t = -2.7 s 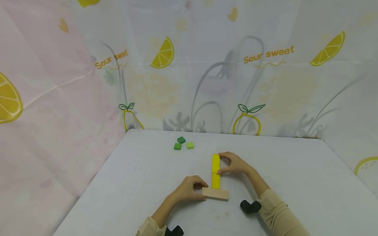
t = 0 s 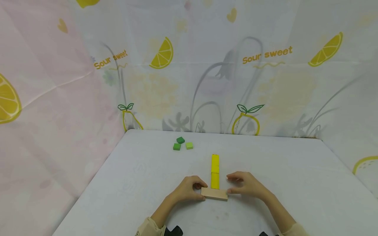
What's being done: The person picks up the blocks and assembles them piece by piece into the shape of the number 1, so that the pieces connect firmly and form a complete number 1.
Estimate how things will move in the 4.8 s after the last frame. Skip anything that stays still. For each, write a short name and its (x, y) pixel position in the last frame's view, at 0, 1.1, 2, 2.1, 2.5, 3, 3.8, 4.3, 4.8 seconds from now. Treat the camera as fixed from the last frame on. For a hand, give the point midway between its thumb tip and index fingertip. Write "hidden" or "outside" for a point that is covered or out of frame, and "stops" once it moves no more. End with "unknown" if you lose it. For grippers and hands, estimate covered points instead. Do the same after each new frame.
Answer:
right hand: (224, 185) (221, 195) stops

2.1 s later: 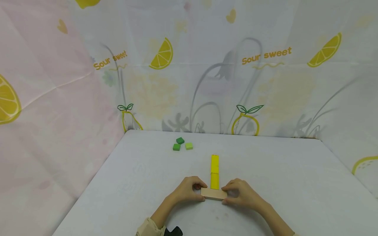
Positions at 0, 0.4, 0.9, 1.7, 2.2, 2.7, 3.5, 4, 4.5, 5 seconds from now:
left hand: (203, 195) (203, 195) (203, 195) (191, 170) (184, 157) (182, 152) (185, 148) (186, 146) (187, 147) (189, 147)

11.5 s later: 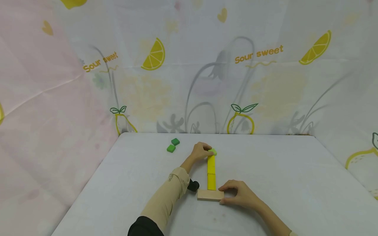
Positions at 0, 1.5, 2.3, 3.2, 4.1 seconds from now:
left hand: (210, 152) (202, 149) (194, 149) (185, 148) (174, 147)

